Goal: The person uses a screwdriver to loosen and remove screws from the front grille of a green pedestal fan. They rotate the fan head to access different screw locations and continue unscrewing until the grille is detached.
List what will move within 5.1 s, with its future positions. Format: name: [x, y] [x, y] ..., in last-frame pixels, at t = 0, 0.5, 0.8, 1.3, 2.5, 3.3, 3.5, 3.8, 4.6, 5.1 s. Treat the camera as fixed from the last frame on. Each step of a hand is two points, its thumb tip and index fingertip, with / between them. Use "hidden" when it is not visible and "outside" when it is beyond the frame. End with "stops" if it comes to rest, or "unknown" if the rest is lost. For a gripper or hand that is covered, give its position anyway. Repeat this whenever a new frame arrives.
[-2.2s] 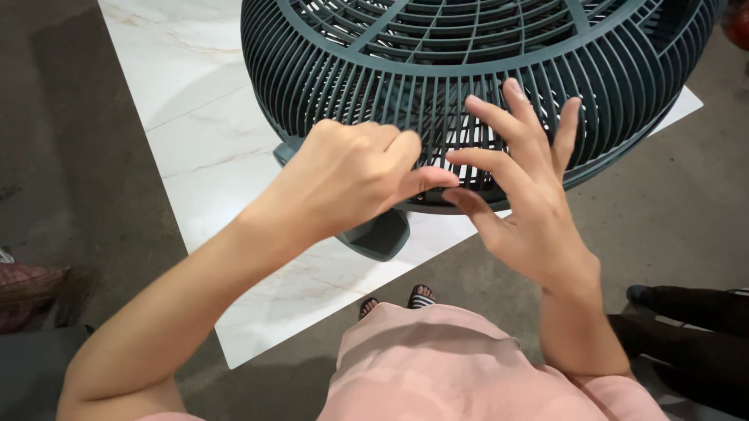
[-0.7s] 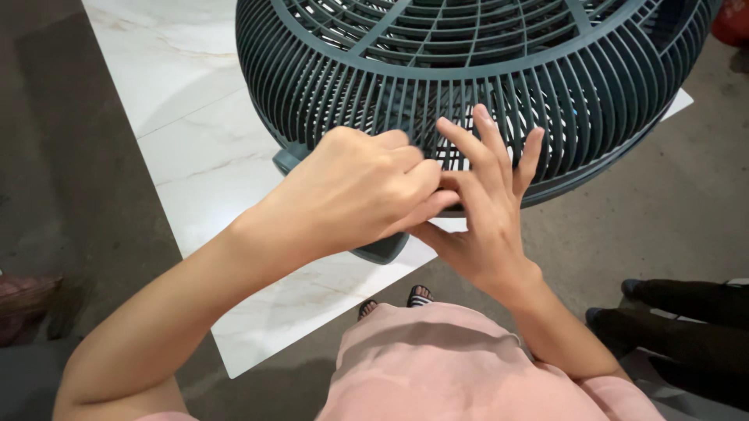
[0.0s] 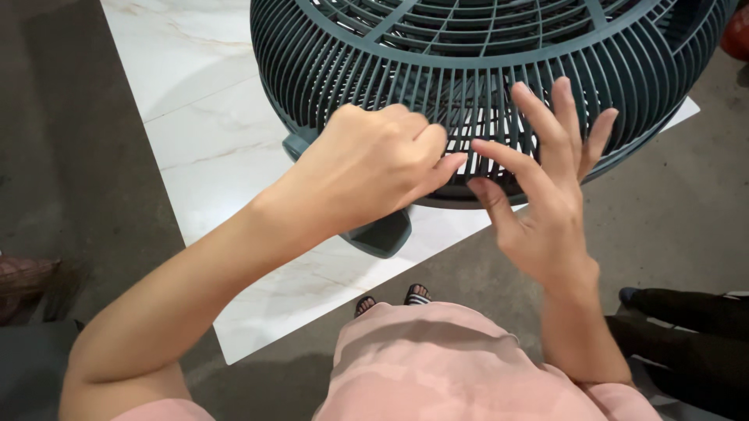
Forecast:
small black-handled screwdriver: [435, 182] [433, 175] [432, 178] [347, 185] hidden [436, 173] [438, 175] [441, 173] [449, 168] hidden
left hand: [459, 162]/[413, 162] [477, 190]/[393, 191] [476, 184]/[394, 194] [344, 154]/[301, 196] [371, 185]/[389, 162] [403, 168]/[422, 157] [407, 167]/[422, 159] [424, 179]/[423, 170] [473, 199]/[436, 161] [473, 184]/[440, 159]
right hand: [471, 178]/[471, 149] [424, 191]/[445, 177] [445, 177]/[450, 164] [454, 189]/[462, 186] [510, 171]/[505, 158] [525, 190]/[523, 181] [515, 190]/[519, 177] [493, 197]/[501, 173] [441, 186]/[460, 168] [425, 191]/[457, 163]

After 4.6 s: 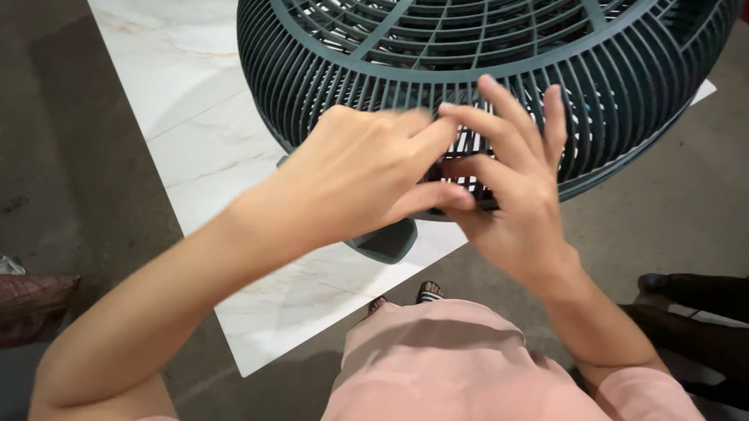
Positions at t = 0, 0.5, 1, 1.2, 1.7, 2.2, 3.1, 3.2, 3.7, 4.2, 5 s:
small black-handled screwdriver: [434, 172] hidden hidden hidden hidden [425, 175] [375, 162] [350, 157] [314, 204] [310, 206] [401, 163]
left hand: [459, 203]/[421, 166] [459, 186]/[424, 164] [439, 198]/[417, 175] [460, 193]/[406, 181] [423, 191]/[424, 171] [468, 212]/[416, 175] [417, 151]/[360, 187] [392, 138]/[350, 181] [297, 167]/[295, 219] [279, 172]/[283, 229] [371, 193]/[404, 178]
right hand: [430, 190]/[447, 171] [413, 196]/[444, 166] [425, 204]/[439, 160] [419, 203]/[443, 170] [430, 198]/[429, 158] [430, 201]/[444, 180] [448, 209]/[452, 154] [440, 207]/[443, 158] [440, 203]/[442, 180] [436, 206]/[436, 180] [512, 188]/[512, 169]

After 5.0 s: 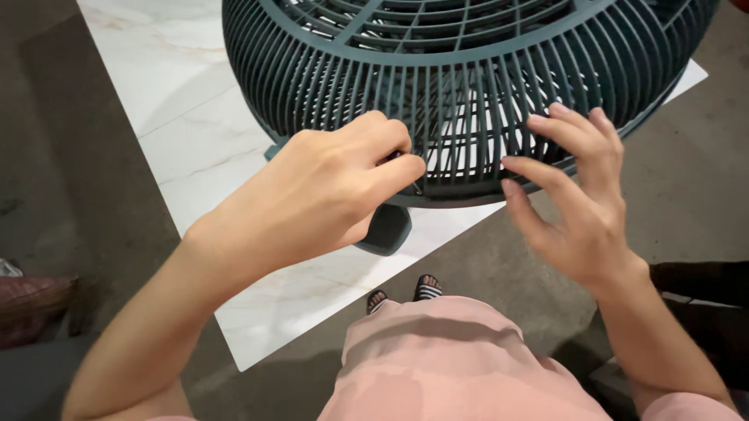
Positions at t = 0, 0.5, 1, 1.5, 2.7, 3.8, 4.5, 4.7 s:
small black-handled screwdriver: [398, 157] [416, 186] hidden hidden hidden hidden hidden [413, 177]
left hand: [367, 188]/[400, 172] [387, 180]/[384, 171] [431, 160]/[400, 170] [395, 203]/[409, 176] [437, 175]/[387, 180] [462, 177]/[379, 182] [399, 193]/[397, 175] [427, 162]/[379, 159]
right hand: [510, 182]/[510, 163] [506, 189]/[506, 171] [411, 197]/[441, 171] [436, 188]/[429, 170] [407, 186]/[433, 180] [401, 186]/[430, 169] [438, 183]/[423, 172] [428, 183]/[433, 152]

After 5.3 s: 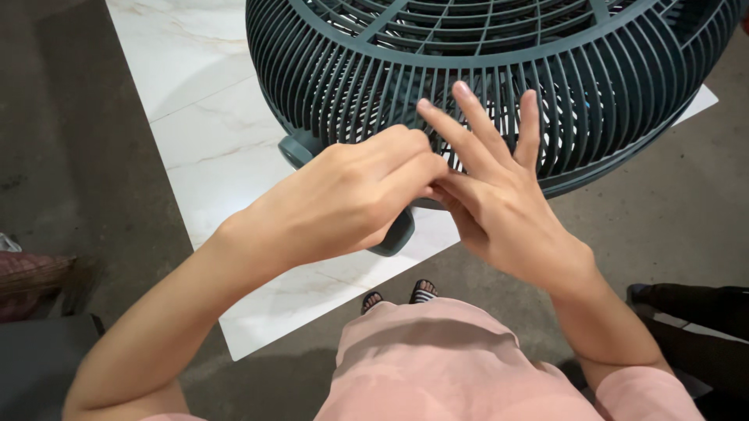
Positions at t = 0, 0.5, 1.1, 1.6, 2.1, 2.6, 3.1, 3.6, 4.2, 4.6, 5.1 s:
small black-handled screwdriver: [402, 172] [382, 167] [382, 229] [380, 217] [344, 203] [319, 188] [381, 183] [422, 165] [436, 162] [445, 160] hidden
left hand: [417, 197]/[434, 173] [414, 147]/[372, 175] [372, 239]/[367, 230] [361, 225]/[365, 207] [340, 215]/[331, 195] [318, 207]/[311, 187] [366, 194]/[369, 173] [409, 174]/[411, 157] [475, 176]/[390, 181] [458, 181]/[445, 134] [466, 164]/[417, 144]
right hand: [446, 195]/[423, 169] [493, 165]/[494, 138] [491, 187]/[503, 156] [489, 190]/[503, 161] [448, 196]/[458, 190] [438, 201]/[447, 183] [508, 180]/[518, 165] [494, 192]/[502, 174] [448, 203]/[484, 161] [433, 177]/[449, 157] [423, 185]/[449, 158]

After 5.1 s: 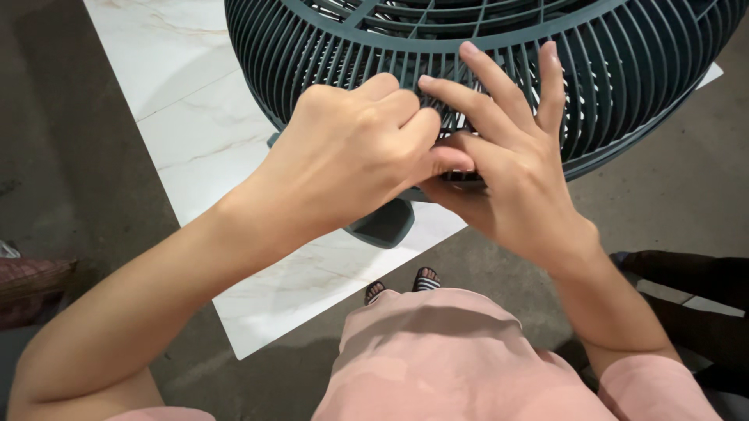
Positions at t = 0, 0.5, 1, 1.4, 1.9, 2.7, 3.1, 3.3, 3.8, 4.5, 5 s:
small black-handled screwdriver: hidden hidden hidden hidden [401, 121] [323, 151] [350, 173] [411, 165] [433, 166] hidden hidden
left hand: [460, 159]/[407, 140] [451, 166]/[408, 146] [425, 173]/[430, 149] [464, 182]/[411, 147] [418, 143]/[395, 117] [305, 144]/[278, 139] [333, 169]/[329, 152] [396, 174]/[392, 159] [393, 160]/[413, 143] [487, 168]/[408, 162] [427, 158]/[425, 137]
right hand: [416, 181]/[442, 151] [427, 199]/[444, 152] [445, 176]/[448, 161] [426, 177]/[443, 150] [442, 171]/[442, 135] [430, 184]/[441, 150] [500, 163]/[494, 140] [516, 152]/[522, 121] [500, 163]/[503, 134] [424, 181]/[461, 143] [442, 158]/[445, 141]

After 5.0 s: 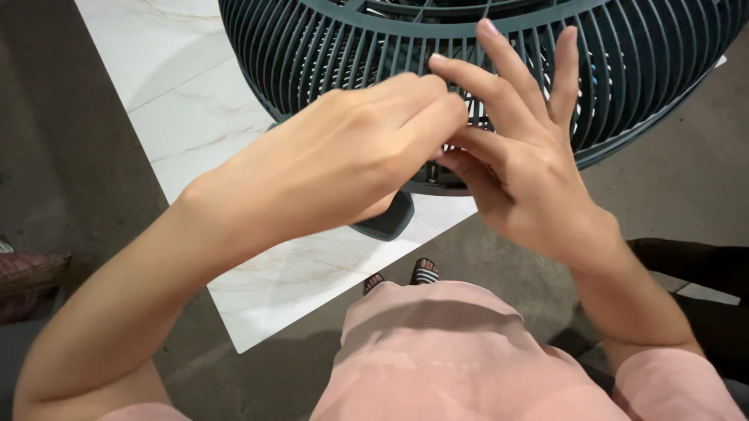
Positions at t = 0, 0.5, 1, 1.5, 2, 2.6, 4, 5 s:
small black-handled screwdriver: hidden hidden hidden hidden [448, 153] [413, 123] [433, 122] [628, 121]
left hand: [424, 156]/[422, 134] [458, 180]/[411, 137] [468, 149]/[409, 134] [416, 152]/[406, 137] [466, 189]/[435, 134] [419, 145]/[416, 122] [463, 135]/[419, 128] [437, 174]/[428, 170]
right hand: [439, 155]/[442, 138] [425, 171]/[442, 148] [413, 181]/[447, 139] [447, 159]/[433, 140] [440, 165]/[443, 144] [464, 156]/[485, 117] [429, 156]/[448, 144] [587, 123]/[607, 100]

